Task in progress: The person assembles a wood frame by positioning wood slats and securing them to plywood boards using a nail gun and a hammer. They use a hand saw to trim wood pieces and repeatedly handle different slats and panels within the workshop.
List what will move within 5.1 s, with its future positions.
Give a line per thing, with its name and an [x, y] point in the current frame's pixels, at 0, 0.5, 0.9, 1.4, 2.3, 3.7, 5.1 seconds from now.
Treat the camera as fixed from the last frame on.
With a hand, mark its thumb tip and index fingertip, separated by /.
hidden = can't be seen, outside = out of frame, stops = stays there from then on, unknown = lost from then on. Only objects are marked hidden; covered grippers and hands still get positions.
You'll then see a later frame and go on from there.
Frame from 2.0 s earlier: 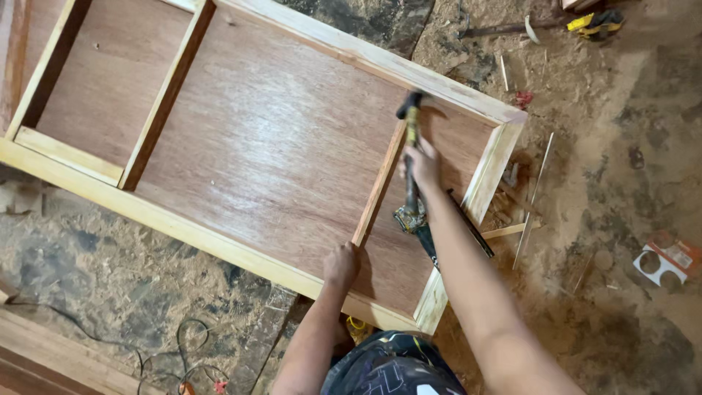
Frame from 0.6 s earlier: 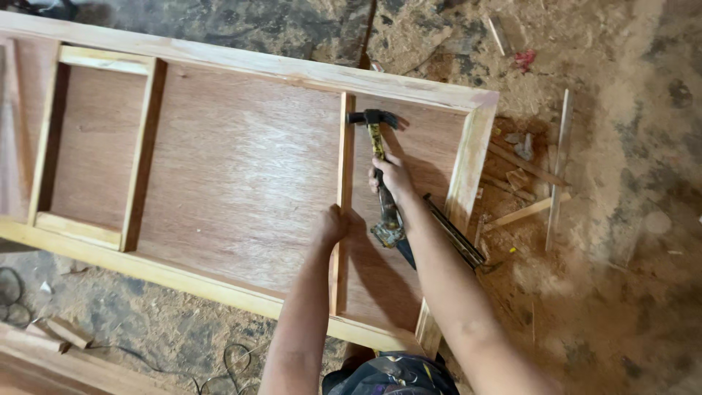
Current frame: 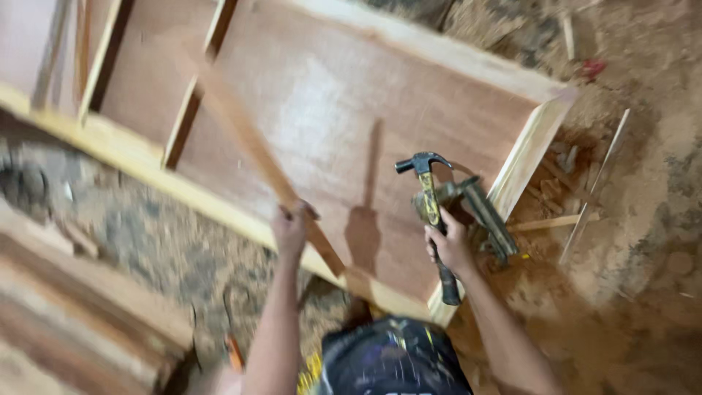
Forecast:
claw hammer with black and yellow handle: [432, 211] [267, 258] [208, 295] [201, 307] stops
thin reddish wood slat: [261, 159] [45, 292] [116, 339] [74, 306] [250, 369] hidden [151, 331]
left hand: [300, 200]/[302, 204] [242, 281]/[245, 280] [258, 328]/[258, 308] [241, 283]/[236, 254] [275, 302]/[289, 282] outside/[288, 381] outside/[287, 383]
right hand: [425, 226]/[427, 206] [360, 270]/[365, 244] [328, 309]/[325, 291] [333, 307]/[346, 294] [320, 334]/[324, 325] outside outside

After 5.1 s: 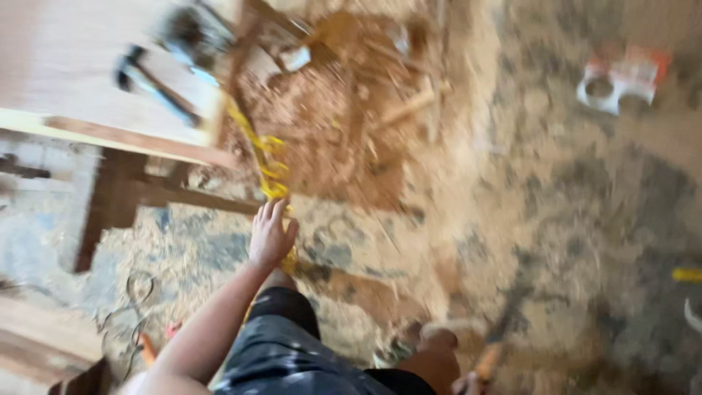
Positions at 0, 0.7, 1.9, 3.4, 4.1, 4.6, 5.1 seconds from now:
thin reddish wood slat: [143, 143] [143, 143] [157, 148] [93, 129] [105, 137] [104, 133] [110, 126]
pneumatic nail gun: [195, 36] [240, 65] [242, 72] hidden hidden hidden hidden
hand saw with orange handle: [499, 329] [381, 333] [357, 295] [269, 224] [260, 240] [262, 249] [269, 246]
left hand: [292, 217]/[284, 200] [279, 116]/[289, 103] [267, 198]/[282, 187] [267, 160]/[263, 156] stops
right hand: [440, 335]/[436, 339] outside [336, 368]/[328, 383] [253, 289]/[244, 311] [236, 314]/[227, 337] [235, 332]/[219, 355] [242, 327]/[230, 347]

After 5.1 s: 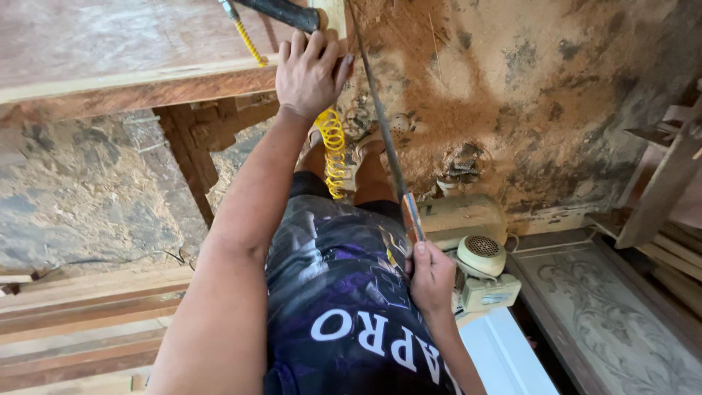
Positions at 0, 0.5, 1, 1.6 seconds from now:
hand saw with orange handle: [393, 159] [382, 161] [378, 155] [377, 138]
right hand: [420, 242]/[409, 258] [408, 242]/[398, 264] [404, 237]/[396, 258] [400, 222]/[390, 248]

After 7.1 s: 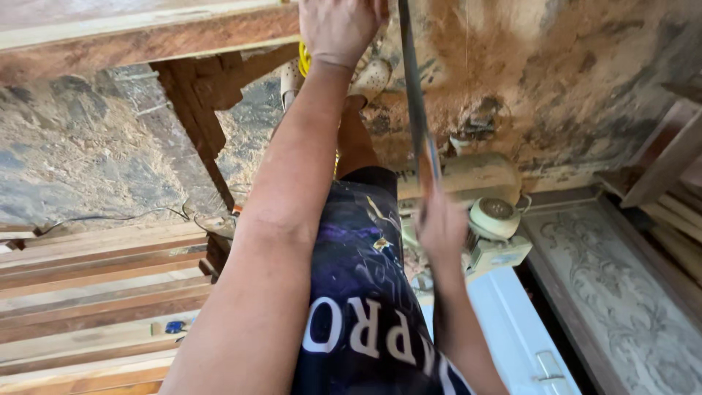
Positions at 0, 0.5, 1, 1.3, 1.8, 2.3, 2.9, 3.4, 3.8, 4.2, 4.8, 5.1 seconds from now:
thin reddish wood slat: hidden hidden [172, 35] [164, 27] [159, 32] [143, 28] [169, 61] [147, 110] [189, 129] [106, 145] outside outside
hand saw with orange handle: [417, 110] [414, 60] [409, 18] [408, 101] [401, 73] [394, 58] [385, 62] [499, 226] [529, 245] hidden hidden hidden
right hand: [428, 179]/[417, 182] [428, 116]/[409, 142] [417, 111]/[406, 134] [418, 184]/[401, 201] [407, 158]/[400, 173] [399, 135]/[396, 143] [392, 100]/[391, 104] [456, 255]/[454, 260] [487, 256]/[488, 264] [487, 255]/[490, 260] [449, 14]/outside outside

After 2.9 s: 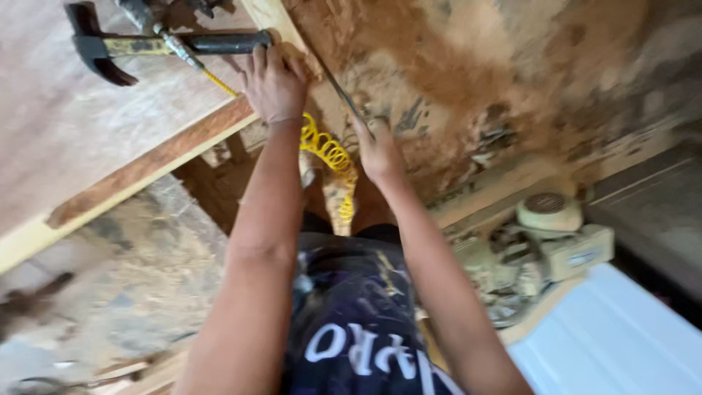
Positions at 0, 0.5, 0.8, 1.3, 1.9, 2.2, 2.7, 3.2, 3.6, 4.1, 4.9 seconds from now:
claw hammer with black and yellow handle: [159, 45] [159, 45] [159, 45] [159, 45] [159, 45] [159, 45] [159, 45] [159, 45] [159, 45] outside outside
thin reddish wood slat: [181, 146] [176, 187] [208, 193] [152, 218] [165, 68] [165, 99] [154, 200] [18, 125] [86, 132] outside outside
pneumatic nail gun: [148, 11] [148, 11] [148, 11] [148, 11] [148, 11] [148, 11] outside outside outside stops
hand saw with orange handle: [342, 93] [529, 208] [582, 222] hidden hidden hidden hidden hidden hidden hidden hidden
left hand: [290, 43]/[276, 29] [247, 88]/[208, 84] [243, 97]/[202, 93] [232, 101]/[193, 98] [158, 95]/[120, 51] [156, 108]/[134, 79] [177, 253]/[163, 248] [136, 195]/[131, 194] [168, 180]/[155, 178] outside outside
right hand: [358, 120]/[362, 125] [494, 251]/[496, 257] [538, 247]/[544, 256] [533, 243]/[540, 249] [354, 36]/[369, 7] outside outside [73, 87]/[60, 73] [28, 67]/outside outside outside

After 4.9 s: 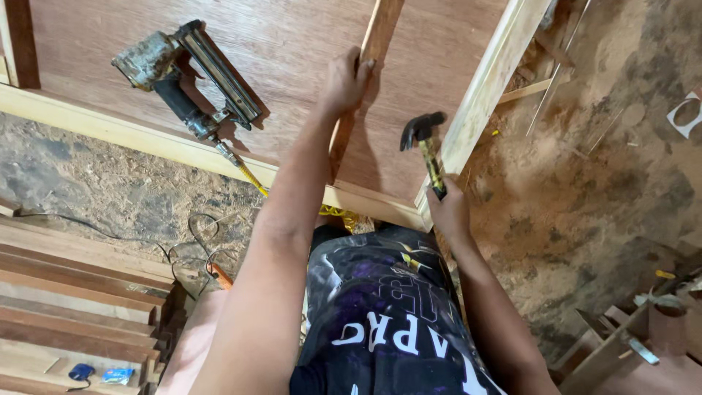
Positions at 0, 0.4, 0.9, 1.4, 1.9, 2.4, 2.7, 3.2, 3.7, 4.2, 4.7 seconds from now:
claw hammer with black and yellow handle: [432, 165] [426, 167] [433, 170] [361, 212] [362, 207] [371, 205] [401, 202] [408, 198] [409, 205] [367, 210] [411, 192]
thin reddish wood slat: [363, 68] [366, 66] [363, 65] [366, 58] [370, 55] [364, 69] [355, 62] [357, 60] [366, 75] [363, 74] [364, 64]
left hand: [372, 60]/[362, 61] [370, 92]/[347, 56] [367, 85]/[361, 54] [366, 83]/[369, 51] [367, 84]/[367, 54] [369, 80]/[371, 59] [358, 77]/[348, 63] [370, 81]/[355, 66] [373, 77]/[368, 65] [369, 68]/[360, 63] [368, 90]/[355, 80]
right hand: [426, 189]/[436, 185] [424, 194]/[433, 187] [425, 196]/[431, 200] [372, 226]/[378, 215] [374, 223]/[381, 217] [383, 218]/[391, 212] [404, 221]/[408, 218] [410, 217]/[411, 212] [412, 223]/[415, 222] [379, 227]/[387, 223] [414, 218]/[411, 215]

